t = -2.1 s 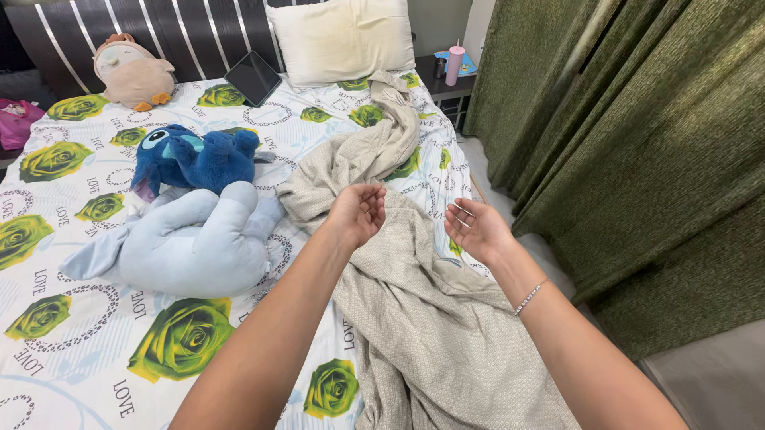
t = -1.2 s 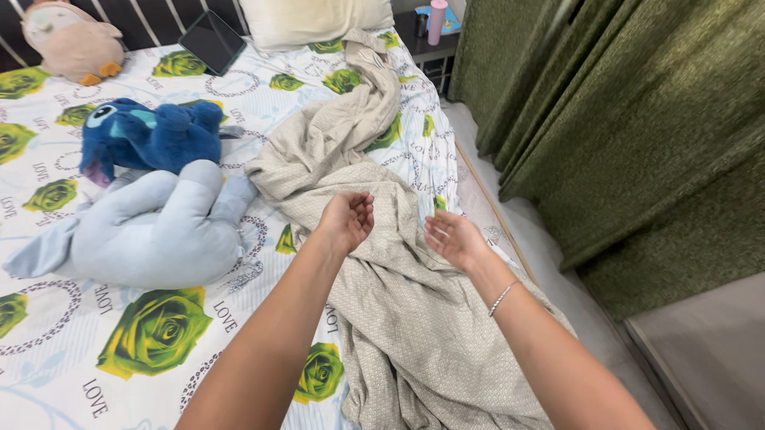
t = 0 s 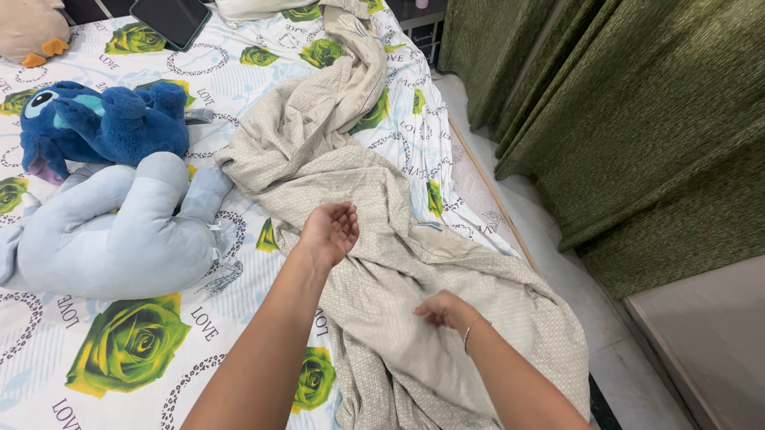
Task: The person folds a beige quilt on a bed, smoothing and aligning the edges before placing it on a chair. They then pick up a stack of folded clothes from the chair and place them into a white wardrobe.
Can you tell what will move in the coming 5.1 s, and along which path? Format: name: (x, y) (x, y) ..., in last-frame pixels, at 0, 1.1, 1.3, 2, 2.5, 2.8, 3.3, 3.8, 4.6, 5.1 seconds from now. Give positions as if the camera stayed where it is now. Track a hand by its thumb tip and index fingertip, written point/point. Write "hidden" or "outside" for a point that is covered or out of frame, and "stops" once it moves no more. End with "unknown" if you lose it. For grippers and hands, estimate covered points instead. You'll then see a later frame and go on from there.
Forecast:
beige quilt: (388, 269) (287, 232) (286, 245) (219, 224) (165, 299) (66, 365) (97, 329) (182, 226) (42, 256) outside
left hand: (341, 206)/(350, 206) (379, 238)/(377, 241) (308, 161)/(308, 177) outside (256, 166)/(221, 83) (135, 113)/(146, 102) (23, 166)/outside (197, 198)/(206, 206) outside outside
right hand: (415, 311)/(421, 311) outside (277, 18)/outside (298, 173)/(311, 162) (259, 50)/(265, 56) (189, 200)/(191, 81) (383, 96)/(378, 76) unknown

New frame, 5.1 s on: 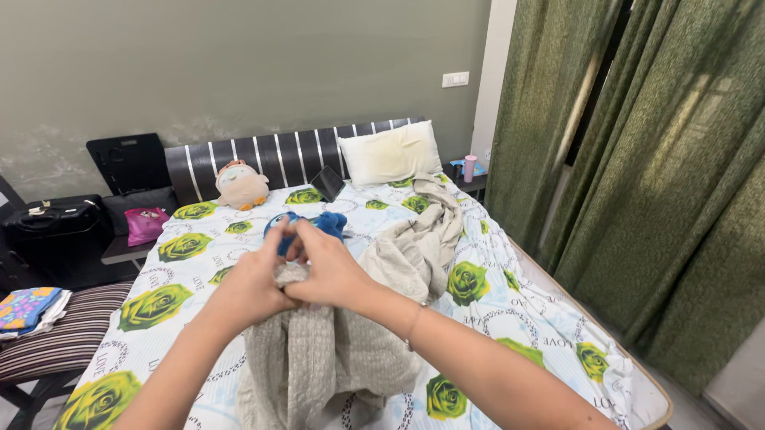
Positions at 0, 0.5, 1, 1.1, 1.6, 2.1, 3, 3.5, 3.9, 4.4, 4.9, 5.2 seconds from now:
beige quilt: (347, 340) (351, 308) (362, 352) (364, 355) (328, 323) (293, 410) (353, 369) (331, 379) (286, 392) (368, 367) stops
left hand: (306, 301)/(289, 211) (282, 266)/(288, 246) (369, 266)/(343, 234) (350, 264)/(339, 247) (209, 252)/(202, 224) (49, 320)/(21, 298) outside (145, 403)/(166, 355) (56, 294)/(39, 259) outside/(335, 385) (345, 411)/(335, 396) (341, 411)/(343, 410)
right hand: (290, 286)/(287, 237) (415, 272)/(414, 255) (350, 271)/(355, 253) (348, 277)/(355, 255) (431, 293)/(426, 279) (413, 322)/(409, 314) (460, 357)/(449, 347) (482, 342)/(473, 332) (379, 419)/(378, 399) (349, 420)/(343, 404) (360, 410)/(353, 393) (361, 426)/(357, 399)

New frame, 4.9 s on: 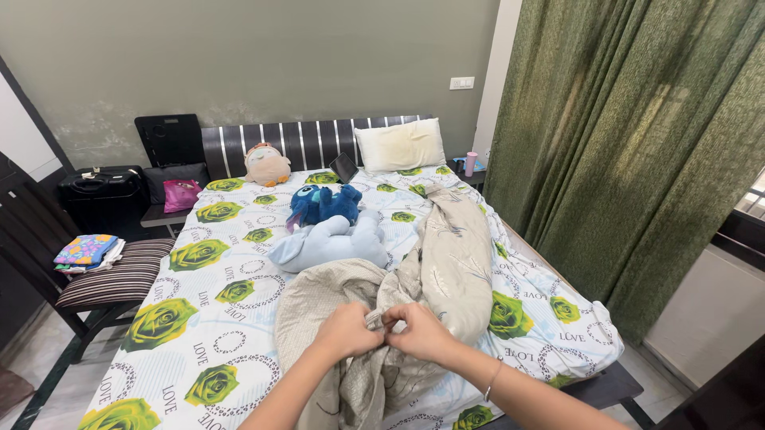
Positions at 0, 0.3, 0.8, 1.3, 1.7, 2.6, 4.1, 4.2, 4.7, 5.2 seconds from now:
beige quilt: (400, 299) (397, 301) (396, 307) (392, 309) (387, 305) (430, 310) (414, 326) (410, 330) (407, 338) (413, 331)
left hand: (378, 337)/(369, 329) (374, 338)/(375, 340) (357, 314)/(356, 322) (373, 348)/(367, 355) (355, 358)/(350, 363) (455, 321)/(450, 334) (340, 320)/(351, 306) (343, 330)/(350, 316) (360, 342)/(360, 339) (416, 392)/(413, 377)
right hand: (391, 337)/(385, 326) (392, 348)/(389, 329) (410, 343)/(416, 319) (411, 327)/(410, 314) (396, 317)/(407, 311) (423, 331)/(410, 335) (374, 369)/(362, 346) (376, 375)/(362, 355) (447, 317)/(432, 317) (444, 298)/(439, 306)

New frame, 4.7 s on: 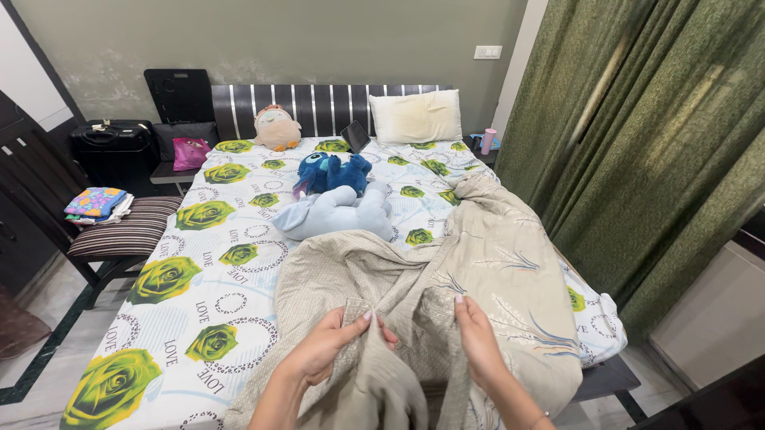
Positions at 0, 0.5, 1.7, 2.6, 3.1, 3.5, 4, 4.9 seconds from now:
beige quilt: (418, 317) (427, 310) (437, 328) (444, 343) (451, 354) (453, 347) (505, 308) (482, 154)
left hand: (372, 317)/(370, 314) (426, 371)/(423, 356) (477, 329)/(460, 288) (507, 306)/(497, 301) (534, 295)/(519, 283) (549, 308)/(541, 301) (579, 318)/(592, 298) outside
right hand: (460, 299)/(444, 298) (462, 280)/(455, 287) (471, 339)/(478, 311) (528, 326)/(530, 320) (542, 314)/(548, 311) (593, 304)/(589, 302) (742, 268)/(734, 272) outside

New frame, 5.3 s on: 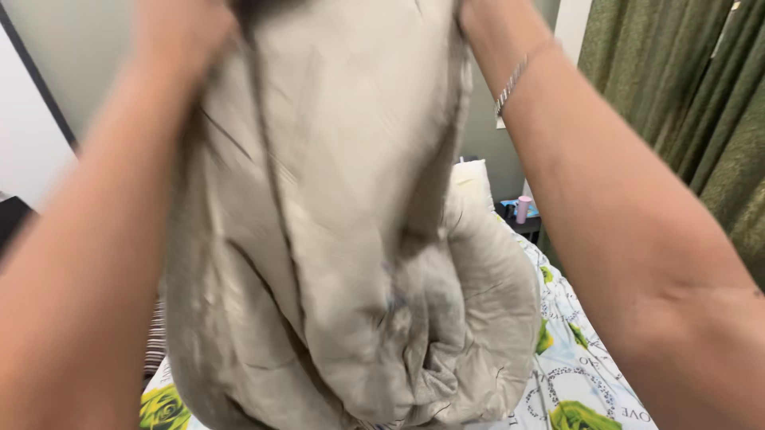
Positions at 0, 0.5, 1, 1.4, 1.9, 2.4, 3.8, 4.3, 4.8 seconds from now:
beige quilt: (424, 273) (398, 288) (434, 333) (440, 356) (449, 362) (456, 349) (462, 351) (479, 355) (472, 366)

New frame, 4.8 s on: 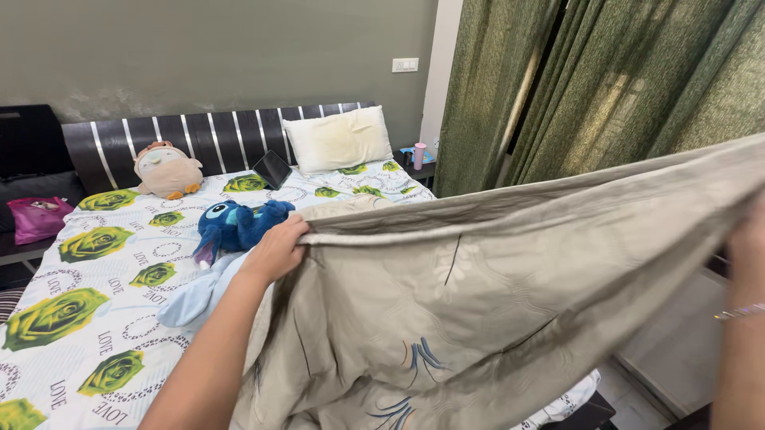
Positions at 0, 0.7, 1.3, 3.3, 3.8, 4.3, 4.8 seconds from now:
beige quilt: (418, 317) (324, 340) (315, 341) (530, 324) (538, 324) (582, 266) (508, 222)
left hand: (300, 245)/(306, 232) (273, 282)/(274, 266) (269, 304)/(273, 282) (446, 301)/(455, 288) (434, 273)/(430, 263) (405, 113)/(405, 111) outside

